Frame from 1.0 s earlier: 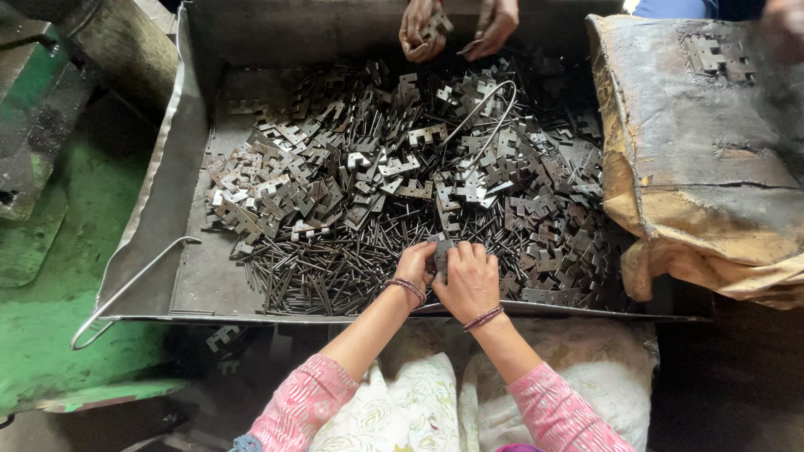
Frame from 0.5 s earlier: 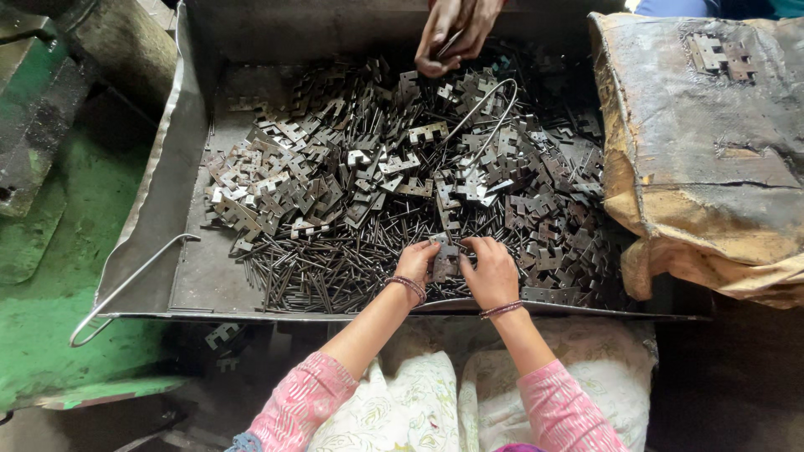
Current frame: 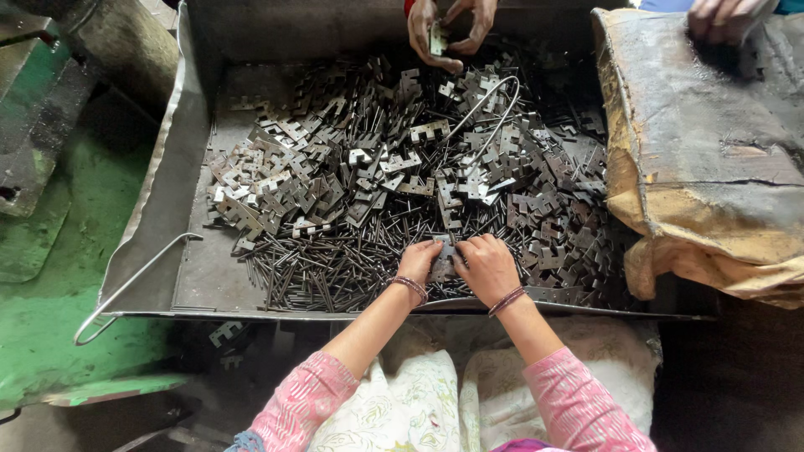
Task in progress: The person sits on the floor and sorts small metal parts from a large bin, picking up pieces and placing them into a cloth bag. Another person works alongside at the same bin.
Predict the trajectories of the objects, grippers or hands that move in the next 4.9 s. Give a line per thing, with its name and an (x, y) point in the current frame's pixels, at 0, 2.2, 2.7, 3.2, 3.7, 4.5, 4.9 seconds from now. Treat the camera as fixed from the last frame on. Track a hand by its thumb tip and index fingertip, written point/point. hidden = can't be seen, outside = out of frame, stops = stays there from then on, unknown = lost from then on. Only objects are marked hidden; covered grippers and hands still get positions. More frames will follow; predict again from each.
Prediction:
notched steel hinge leaf: hidden hidden hidden (361, 220) (419, 252) (420, 226) (443, 254)
left hand: (440, 243)/(448, 247) (296, 211)/(298, 209) (280, 221)/(282, 216) (363, 234)/(367, 226) (401, 252)/(419, 241) (407, 235)/(415, 223) (418, 263)/(442, 248)
right hand: (457, 257)/(462, 248) (644, 209)/(640, 189) (525, 263)/(522, 249) (526, 266)/(522, 255) (528, 268)/(524, 256) unknown

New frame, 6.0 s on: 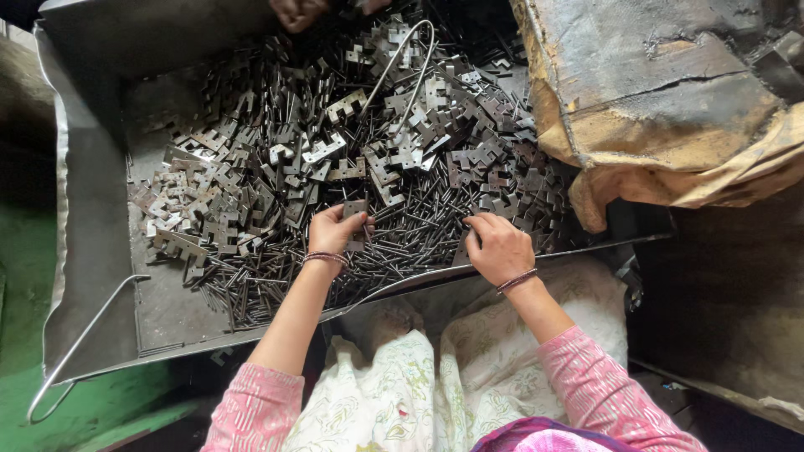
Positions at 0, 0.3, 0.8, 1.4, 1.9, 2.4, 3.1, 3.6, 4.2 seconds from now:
notched steel hinge leaf: (356, 223) (372, 242) (373, 235) (368, 225) stops
thin steel hinge pin: hidden (407, 248) (380, 240) (378, 231) stops
left hand: (363, 216)/(365, 210) (372, 223)/(378, 223) (374, 226)/(374, 213) stops
right hand: (472, 231)/(470, 221) (414, 250)/(419, 248) (387, 251)/(397, 256) (381, 246)/(389, 244) (379, 250)/(391, 247) (472, 172)/(474, 156) (495, 170)/(505, 138) (523, 137)/(558, 133) (458, 172)/(465, 160)

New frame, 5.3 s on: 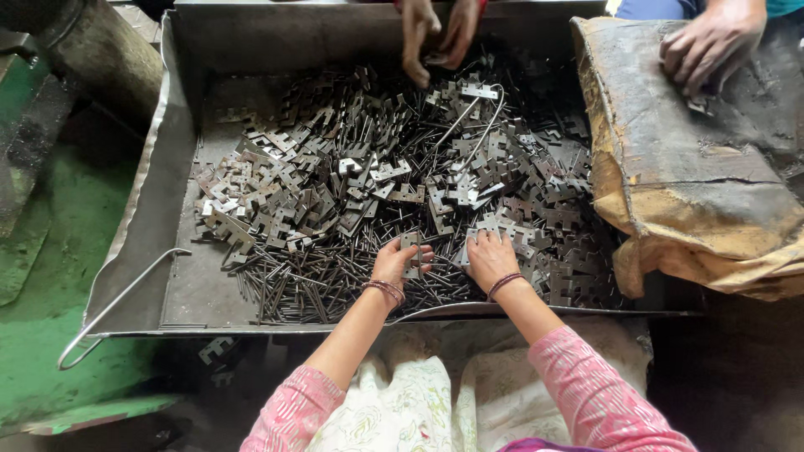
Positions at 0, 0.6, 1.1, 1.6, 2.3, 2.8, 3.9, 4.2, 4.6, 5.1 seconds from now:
shiny notched hinge leaf: (470, 247) (452, 249) (421, 259) (420, 250) hidden hidden hidden hidden hidden hidden
notched steel hinge leaf: hidden hidden hidden hidden hidden hidden (401, 232) (405, 238) (414, 265) (412, 261)
left hand: (415, 246)/(419, 238) (411, 243)/(415, 237) (412, 240)/(419, 235) (417, 241)/(424, 232) (323, 223)/(322, 209) (337, 213)/(343, 206) (388, 239)/(389, 235) (392, 241)/(393, 236) (420, 257)/(422, 252) (421, 259)/(416, 245)
right hand: (469, 265)/(471, 240) (449, 267)/(451, 234) (418, 268)/(421, 237) (417, 264)/(422, 241) unknown

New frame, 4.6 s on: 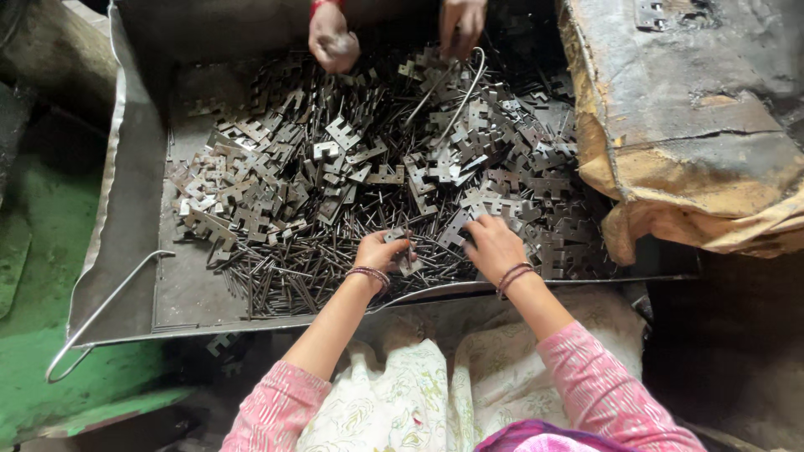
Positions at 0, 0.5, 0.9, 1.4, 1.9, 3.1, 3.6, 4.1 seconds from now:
rusty notched hinge leaf: hidden (456, 224) (413, 244) (409, 248) (407, 246) (411, 245) hidden hidden
left hand: (407, 240)/(410, 235) (409, 241)/(404, 227) (391, 218)/(409, 225) (401, 224)/(408, 225) (402, 226)/(406, 219) (398, 229)/(405, 218) (333, 204)/(324, 201) (343, 210)/(333, 205)
right hand: (470, 246)/(469, 232) (458, 226)/(457, 217) (427, 229)/(422, 224) (405, 250)/(408, 219) (410, 260)/(406, 224) (420, 257)/(414, 222) unknown

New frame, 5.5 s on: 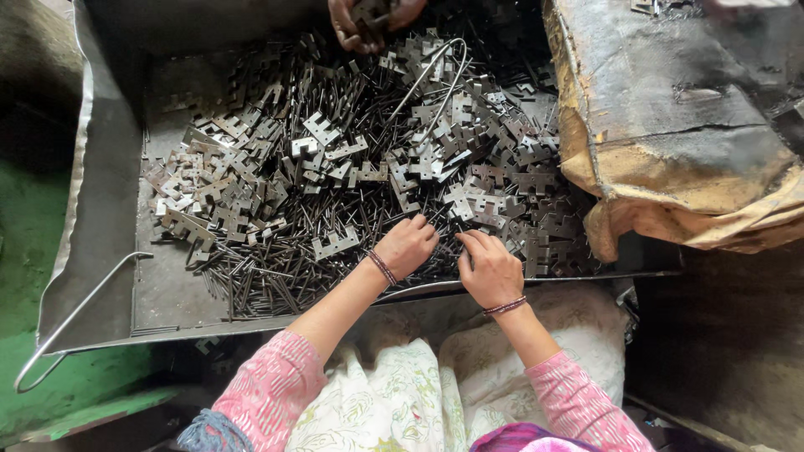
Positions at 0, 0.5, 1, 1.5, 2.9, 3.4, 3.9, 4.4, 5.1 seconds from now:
notched steel hinge leaf: (462, 201) (462, 201) (462, 201) (454, 184) (398, 239) (401, 233) (408, 226) (404, 233) (404, 234)
left hand: (425, 247)/(428, 240) (435, 256)/(427, 256) (406, 235)/(406, 226) (400, 235)/(400, 226) (403, 227)/(412, 226) (407, 229)/(414, 224) (406, 226)/(412, 221) (404, 225)/(408, 217) (400, 222)/(409, 212)
right hand: (465, 251)/(459, 234) (468, 247)/(464, 231) (467, 204)/(471, 191) (464, 187)/(468, 183) (399, 265)/(401, 216) (403, 261)/(403, 211) (411, 230)/(421, 219) (409, 234)/(413, 206) (398, 257)/(411, 206)

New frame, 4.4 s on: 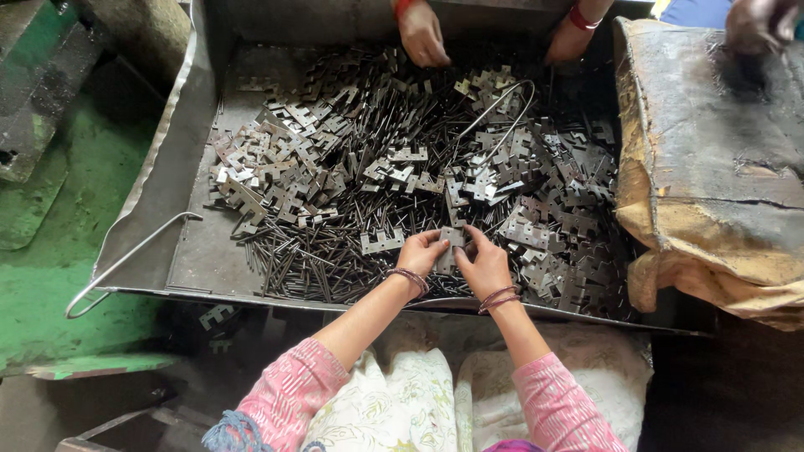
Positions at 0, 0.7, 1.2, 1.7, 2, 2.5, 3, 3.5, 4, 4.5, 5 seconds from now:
dark notched hinge leaf: (450, 247) (453, 248) (456, 236) (460, 230) (465, 233) (484, 220) (607, 188) (763, 147) (762, 157) (762, 157) hidden
notched steel hinge leaf: (454, 249) (455, 249) (459, 237) (461, 231) (466, 234) (485, 221) (608, 188) (763, 147) (762, 157) (762, 157) hidden
bright three-pronged hinge leaf: (382, 241) (382, 241) (382, 241) (382, 241) (382, 241) (382, 241) (388, 240) (396, 236) (405, 233) (422, 228) (432, 243)
left hand: (447, 241)/(451, 235) (446, 238)/(455, 231) (445, 236)/(449, 216) (451, 240)/(455, 214) (450, 241)/(457, 221) (467, 236)/(473, 214) (387, 233)/(387, 220) (384, 246)/(383, 233) (395, 233)/(404, 230) (421, 236)/(411, 213) (434, 255)/(434, 234)
right hand: (457, 250)/(466, 225) (444, 270)/(466, 224) (450, 262)/(472, 224) (451, 255)/(467, 229) (456, 252)/(470, 233) (488, 235)/(490, 222) (758, 162)/(765, 150) (737, 170)/(728, 152) (443, 248)/(445, 246) (488, 256)/(490, 251) (456, 259)/(460, 247)

